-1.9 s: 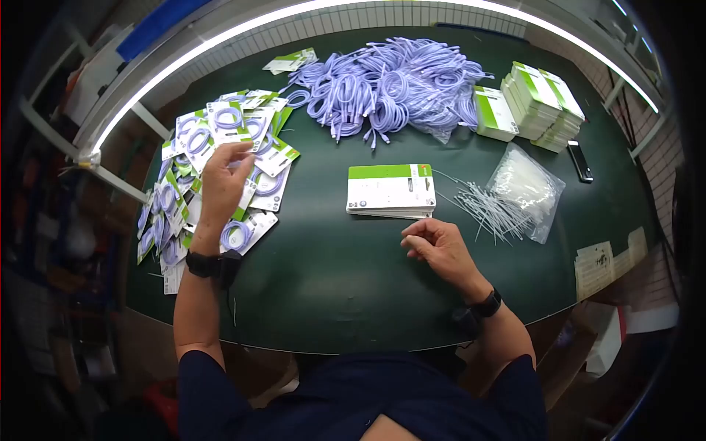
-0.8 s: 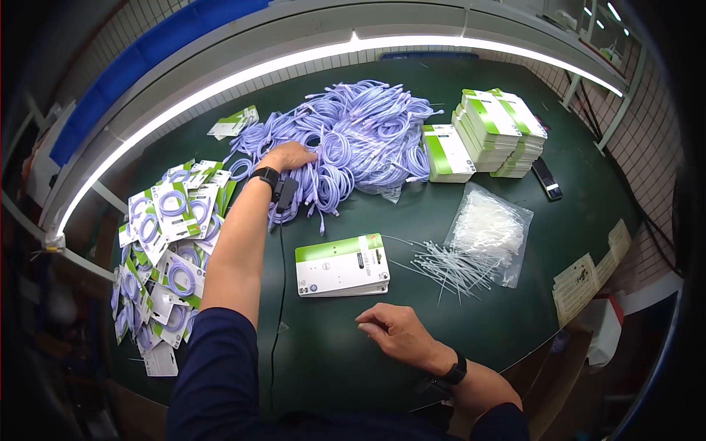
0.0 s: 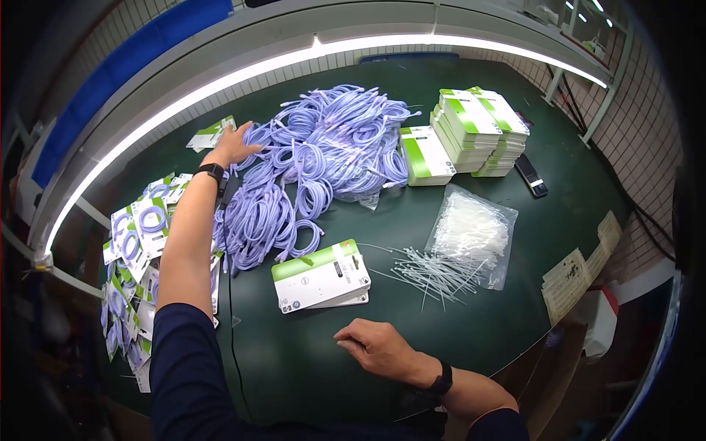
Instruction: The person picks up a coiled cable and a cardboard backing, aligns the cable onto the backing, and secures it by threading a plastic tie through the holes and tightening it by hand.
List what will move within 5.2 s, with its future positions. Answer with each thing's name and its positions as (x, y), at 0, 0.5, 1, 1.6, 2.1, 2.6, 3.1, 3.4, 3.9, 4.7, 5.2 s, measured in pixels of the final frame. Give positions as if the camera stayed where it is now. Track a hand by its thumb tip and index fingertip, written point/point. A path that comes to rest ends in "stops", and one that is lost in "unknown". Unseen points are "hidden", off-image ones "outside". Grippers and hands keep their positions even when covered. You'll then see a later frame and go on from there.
clear plastic bag: (353, 165) (353, 165) (353, 165) (358, 144) (347, 133) (351, 149) (250, 112) (232, 95) (433, 181) (507, 148) (588, 187)
heap of coiled purple cables: (309, 171) (307, 167) (328, 213) stops
left hand: (260, 149)/(248, 124) (262, 184)/(256, 171) (360, 199)/(362, 181) (361, 168)/(358, 166) (339, 89)/(330, 92) (328, 59)/(328, 68) unknown
right hand: (341, 344)/(340, 337) (340, 344)/(340, 337) (342, 347)/(342, 341) (342, 346)/(344, 341) (341, 347)/(341, 342) (358, 317)/(356, 301) (373, 269)/(378, 243) (419, 237)/(419, 217) (374, 362)/(472, 203) (588, 177)/(587, 172) (605, 265)/(612, 257)

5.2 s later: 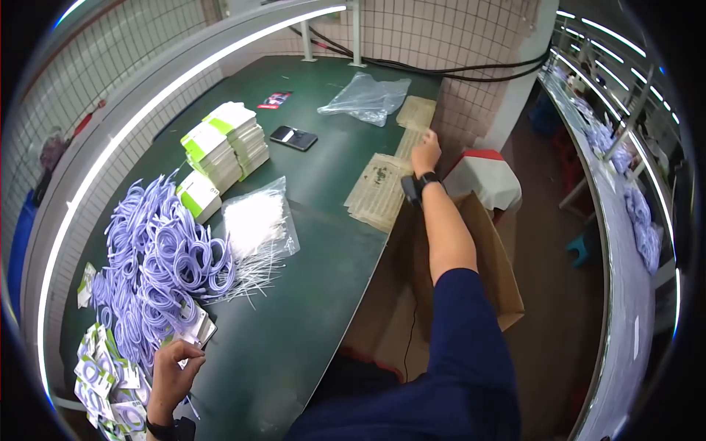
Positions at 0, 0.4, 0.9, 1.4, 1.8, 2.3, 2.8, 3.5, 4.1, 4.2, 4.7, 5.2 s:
coiled purple cable: (172, 389) (172, 389) (172, 389) (172, 389) (172, 389) (172, 389) (169, 387) (174, 380) (150, 382) (151, 381) (138, 364) (163, 349)
coiled purple cable: (182, 309) (182, 309) (182, 309) (182, 309) (182, 309) (182, 309) (182, 309) (183, 306) (140, 264) (139, 261) (148, 269) hidden
left hand: (201, 362)/(197, 361) (174, 393)/(168, 392) (190, 406)/(169, 395) (170, 317)/(177, 300) (143, 303)/(144, 291) (120, 302)/(121, 296) (170, 387)/(161, 382) (178, 387)/(172, 389) (146, 392)/(147, 393) (145, 391)/(148, 389) (126, 387)/(130, 379) (166, 379)/(154, 368)
right hand: (418, 141)/(422, 129) (372, 138)/(370, 133) (214, 289)/(204, 279) (208, 270)/(197, 263) (216, 256)/(206, 255) (177, 230)/(172, 226) (140, 230)/(132, 207) (188, 303)/(178, 288) (136, 254)/(133, 243) (140, 256)/(136, 245) (146, 266)/(139, 254) (158, 368)/(150, 356)

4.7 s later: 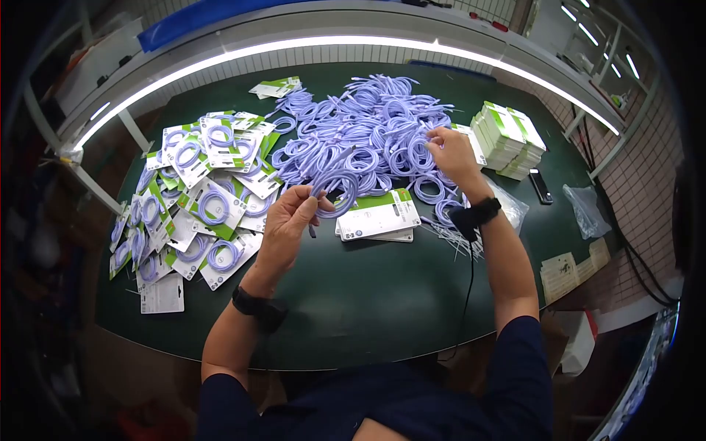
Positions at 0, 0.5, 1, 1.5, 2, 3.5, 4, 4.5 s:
coiled purple cable: (335, 194) (389, 214) (386, 218) (398, 225) (375, 221) (357, 250) (360, 262) (356, 276)
left hand: (314, 197)/(325, 196) (384, 239)/(399, 224) (380, 241)/(394, 228) (406, 258)/(408, 221) (364, 211)/(378, 213) (344, 207)/(359, 226) (369, 257)/(370, 244) (355, 269)/(359, 256)
right hand: (424, 148)/(425, 134) (402, 227)/(389, 209) (406, 224)/(393, 211) (402, 244)/(411, 209) (388, 250)/(390, 245) (376, 240)/(361, 240) (372, 251)/(379, 267) (367, 270)/(375, 281)

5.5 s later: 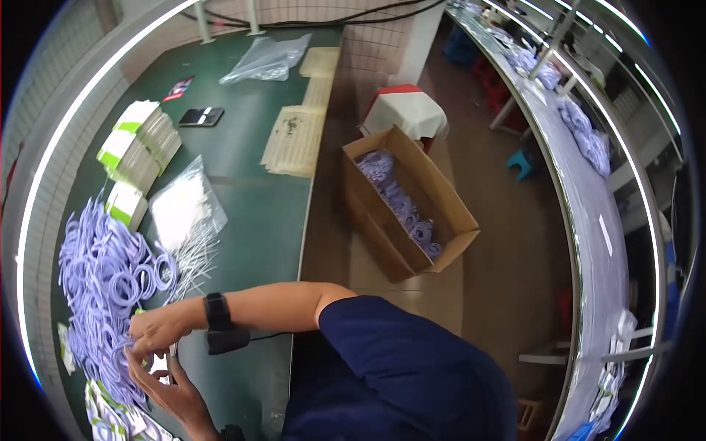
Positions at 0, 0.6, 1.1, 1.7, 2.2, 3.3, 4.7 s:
coiled purple cable: hidden (155, 344) (140, 360) (174, 355) (186, 360) (126, 304) (142, 322)
green and white cardboard backing: hidden hidden hidden hidden hidden (153, 342) (167, 342)
left hand: (163, 361)/(123, 349) (156, 355)/(140, 338) (152, 376)/(151, 372) (174, 363)/(174, 360) (184, 376)/(185, 371) (155, 378)/(142, 371) (182, 369)/(136, 337)
right hand: (139, 354)/(153, 361) (147, 342)/(132, 328) (154, 364)/(127, 347) (198, 368)/(192, 353) (205, 369)/(189, 361) (142, 313)/(134, 312) (157, 328)/(150, 323)

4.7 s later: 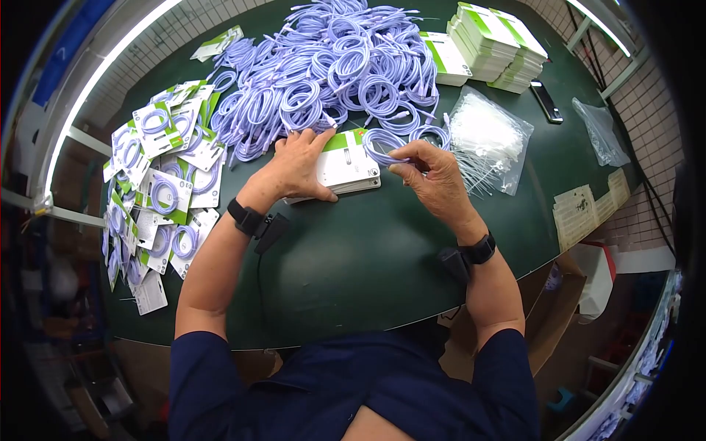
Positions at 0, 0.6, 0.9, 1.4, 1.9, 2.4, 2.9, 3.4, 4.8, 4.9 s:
coiled purple cable: (386, 147) (384, 144) (392, 135) (392, 136) (356, 170) (331, 179) (315, 217) (318, 208) (306, 197) (302, 193)
green and white cardboard backing: (333, 163) (338, 166) (341, 164) (335, 151) (335, 224) (315, 225) (312, 250) (319, 219) (311, 203) (309, 200)
left hand: (330, 202)/(331, 130) (334, 199)/(332, 142) (335, 198)/(330, 149) (324, 180)/(325, 151) (315, 236)/(319, 229) (320, 227)/(312, 218) (303, 249)/(320, 248) (321, 237)/(329, 223) (297, 200)/(295, 171) (294, 199)/(291, 170)
right hand: (392, 169)/(391, 158) (391, 167)/(390, 155) (401, 155)/(402, 145) (400, 157)/(401, 146) (371, 197)/(369, 183) (336, 206)/(332, 194) (331, 242)/(319, 239) (335, 243)/(321, 231) (352, 208)/(348, 192) (395, 181)/(394, 170)

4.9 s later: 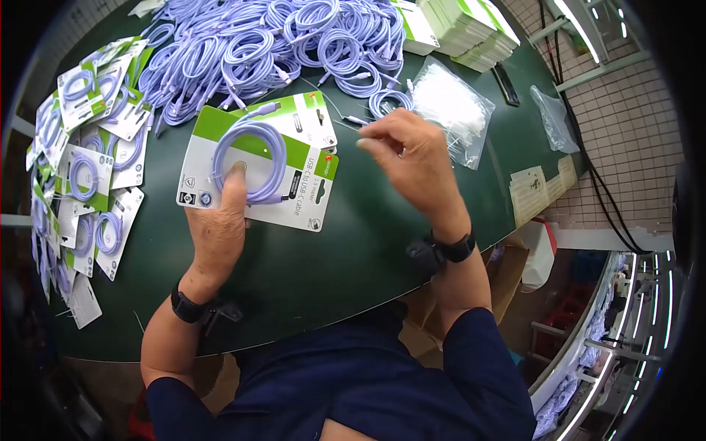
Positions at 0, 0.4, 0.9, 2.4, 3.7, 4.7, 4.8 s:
coiled purple cable: (249, 161) (248, 160) (251, 173) (367, 301) (374, 292) (348, 277) (316, 256)
green and white cardboard backing: (258, 169) (258, 169) (259, 177) (303, 290) (309, 287) (306, 266) (287, 244)
white plastic zip tie: hidden (404, 154) (408, 147) (326, 234) (304, 231) (301, 202) (299, 189)
left hand: (239, 168)/(235, 131) (236, 167)/(233, 133) (237, 179)/(227, 140) (286, 284)/(303, 272) (295, 278)/(302, 264) (296, 260)/(302, 240) (289, 240)/(290, 218)
right hand: (365, 147)/(365, 134) (402, 145)/(406, 140) (405, 133)/(407, 129) (310, 243)/(307, 230) (304, 245)/(300, 237) (306, 189)/(296, 168) (341, 135)/(343, 105)

